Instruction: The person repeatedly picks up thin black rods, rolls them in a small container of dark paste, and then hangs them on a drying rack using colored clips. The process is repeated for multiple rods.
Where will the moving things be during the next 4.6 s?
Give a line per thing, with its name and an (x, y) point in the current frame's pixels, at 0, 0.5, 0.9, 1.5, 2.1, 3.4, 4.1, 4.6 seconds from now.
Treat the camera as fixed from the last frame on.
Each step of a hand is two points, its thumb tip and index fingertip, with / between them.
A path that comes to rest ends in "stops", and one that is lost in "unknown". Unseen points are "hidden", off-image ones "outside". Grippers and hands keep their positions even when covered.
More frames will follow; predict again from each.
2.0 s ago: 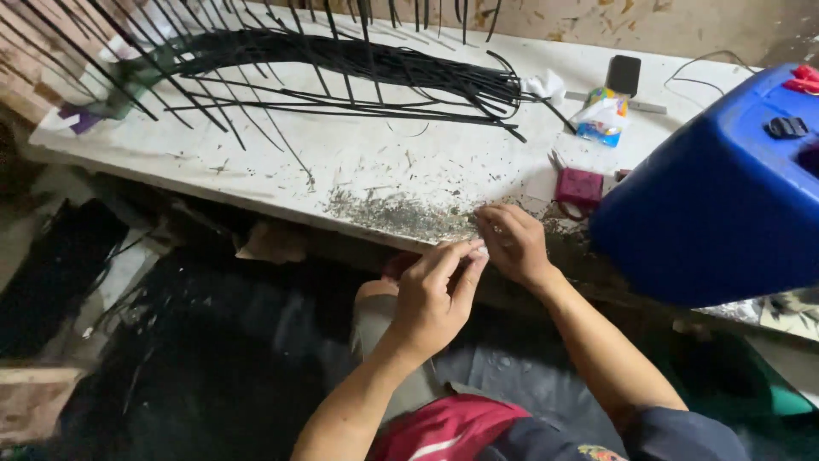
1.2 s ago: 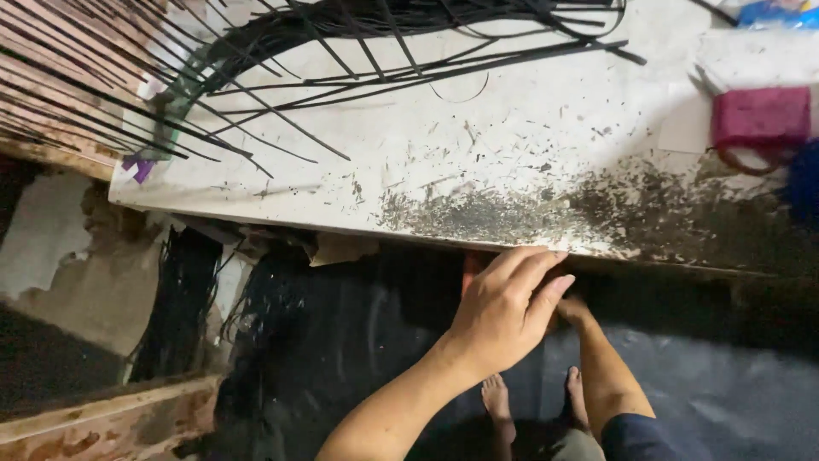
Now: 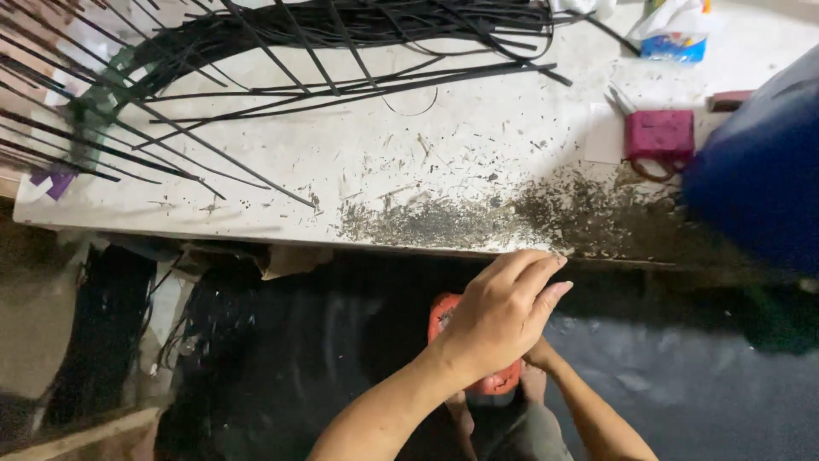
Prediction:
thin black strip: (365, 93) (365, 93) (358, 67) (358, 84) (385, 90) hidden hidden hidden
left hand: (567, 284)/(566, 258) (583, 218)/(579, 196) (557, 122)/(543, 111) (561, 118)/(543, 104) (558, 119)/(546, 110) outside outside outside
right hand: (491, 259)/(497, 250) (478, 158)/(477, 142) (412, 114)/(398, 81) (432, 141)/(441, 140) (448, 152)/(448, 150) outside outside outside

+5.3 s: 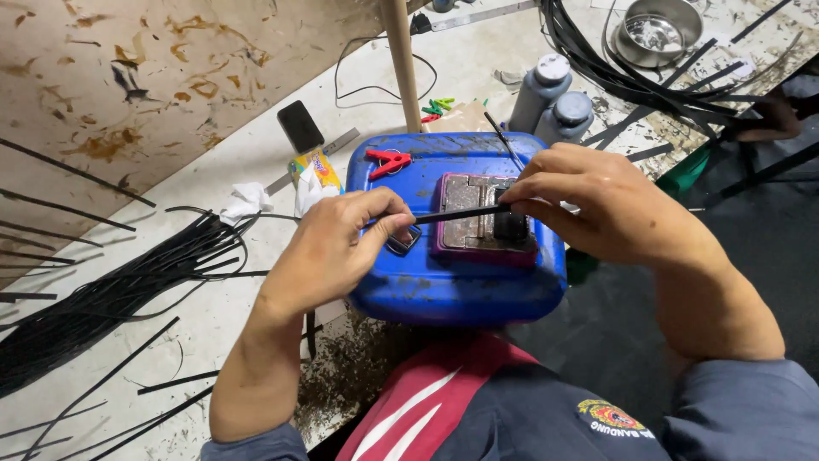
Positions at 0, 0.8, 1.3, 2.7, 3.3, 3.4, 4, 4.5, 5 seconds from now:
thin black strip: (429, 218) (433, 208) (433, 210) (492, 215) (495, 216) (497, 216) (498, 215) (502, 214) (506, 215)
left hand: (406, 219)/(404, 235) (411, 210)/(407, 211) (412, 214)/(415, 208) (476, 216)/(477, 211) stops
right hand: (519, 208)/(505, 200) (506, 206)/(502, 205) (500, 207)/(499, 211) (539, 220)/(529, 217) (541, 217)/(539, 223) (551, 221)/(549, 224) (552, 219)/(549, 219) (563, 217)/(557, 214) (561, 215)/(558, 216)

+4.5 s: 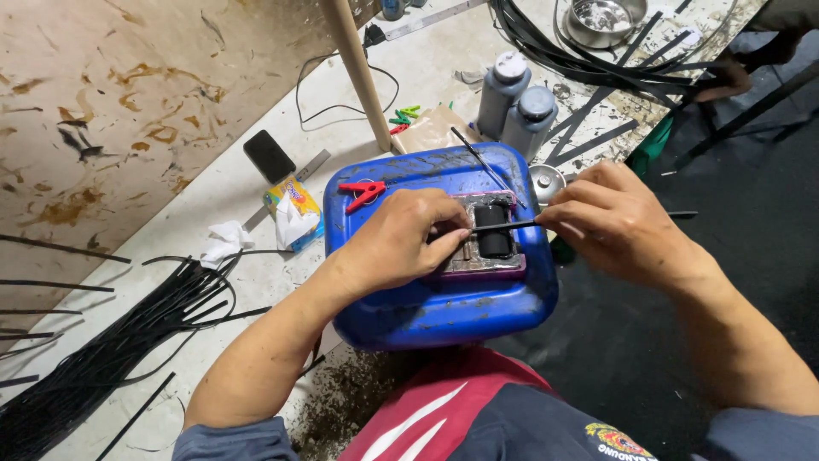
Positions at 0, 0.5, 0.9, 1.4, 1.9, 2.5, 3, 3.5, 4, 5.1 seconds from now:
thin black strip: (486, 229) (491, 229) (486, 231) (483, 228) (487, 227) (486, 227) (493, 227) (503, 229) (506, 227) (512, 228)
right hand: (547, 224)/(540, 221) (544, 222)/(541, 223) (501, 228)/(505, 229) (497, 226)/(501, 226) (505, 225)/(507, 225) (502, 224)/(505, 223) (516, 223)/(517, 222) (533, 226)/(538, 221) (543, 229)/(545, 225) (553, 229)/(560, 226)

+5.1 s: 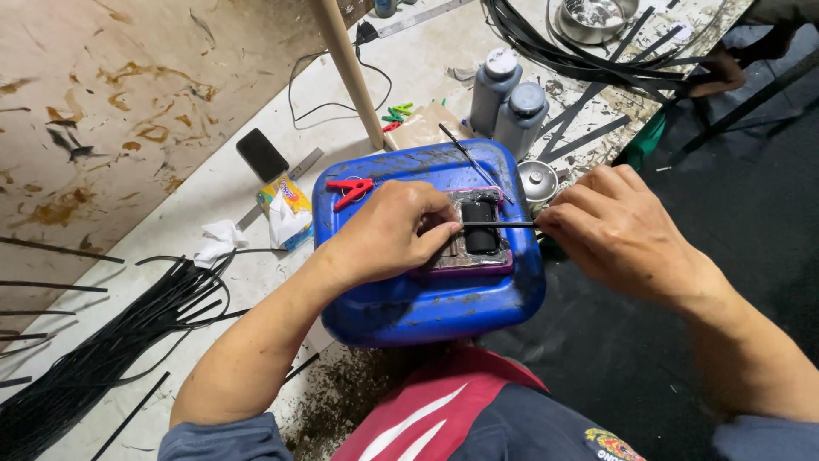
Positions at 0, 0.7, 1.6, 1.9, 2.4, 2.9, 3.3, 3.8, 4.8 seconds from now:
thin black strip: (499, 224) (554, 231) (464, 227) (456, 228) (479, 226) (485, 226) (485, 226) (490, 223) (468, 220)
left hand: (457, 228)/(449, 229) (496, 231)/(490, 234) (430, 232)/(420, 237) (420, 232)/(413, 238) (447, 229)/(436, 230) (457, 231)/(451, 234) (459, 233)/(461, 227) (454, 230)/(454, 225) (445, 226)/(449, 222)
right hand: (540, 224)/(547, 222) (610, 239)/(613, 229) (519, 236)/(496, 226) (510, 228)/(488, 225) (520, 231)/(512, 223) (520, 229)/(513, 221) (509, 227)/(508, 224) (526, 224)/(527, 221) (489, 218)/(493, 217)

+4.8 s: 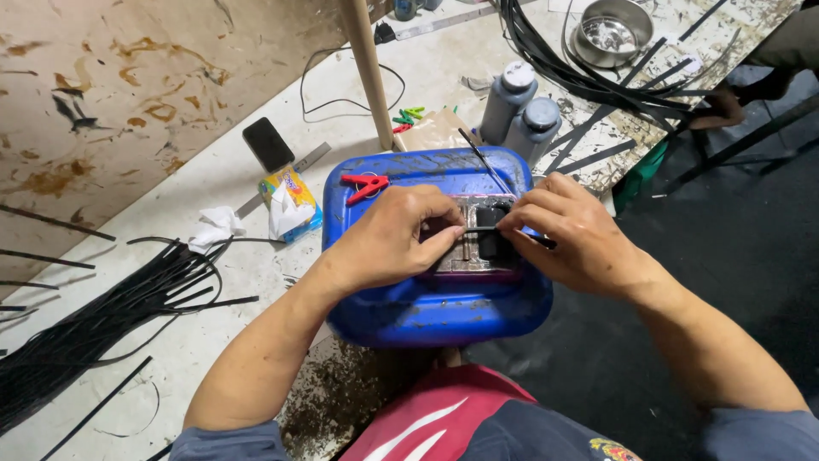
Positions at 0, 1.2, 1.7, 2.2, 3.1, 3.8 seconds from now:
thin black strip: (481, 229) (488, 228) (487, 228) (496, 230) stops
right hand: (502, 229)/(506, 229) (506, 230)/(504, 230) (504, 230)/(503, 228) (515, 233)/(518, 230) (534, 231)/(534, 227) (537, 231)/(535, 229)

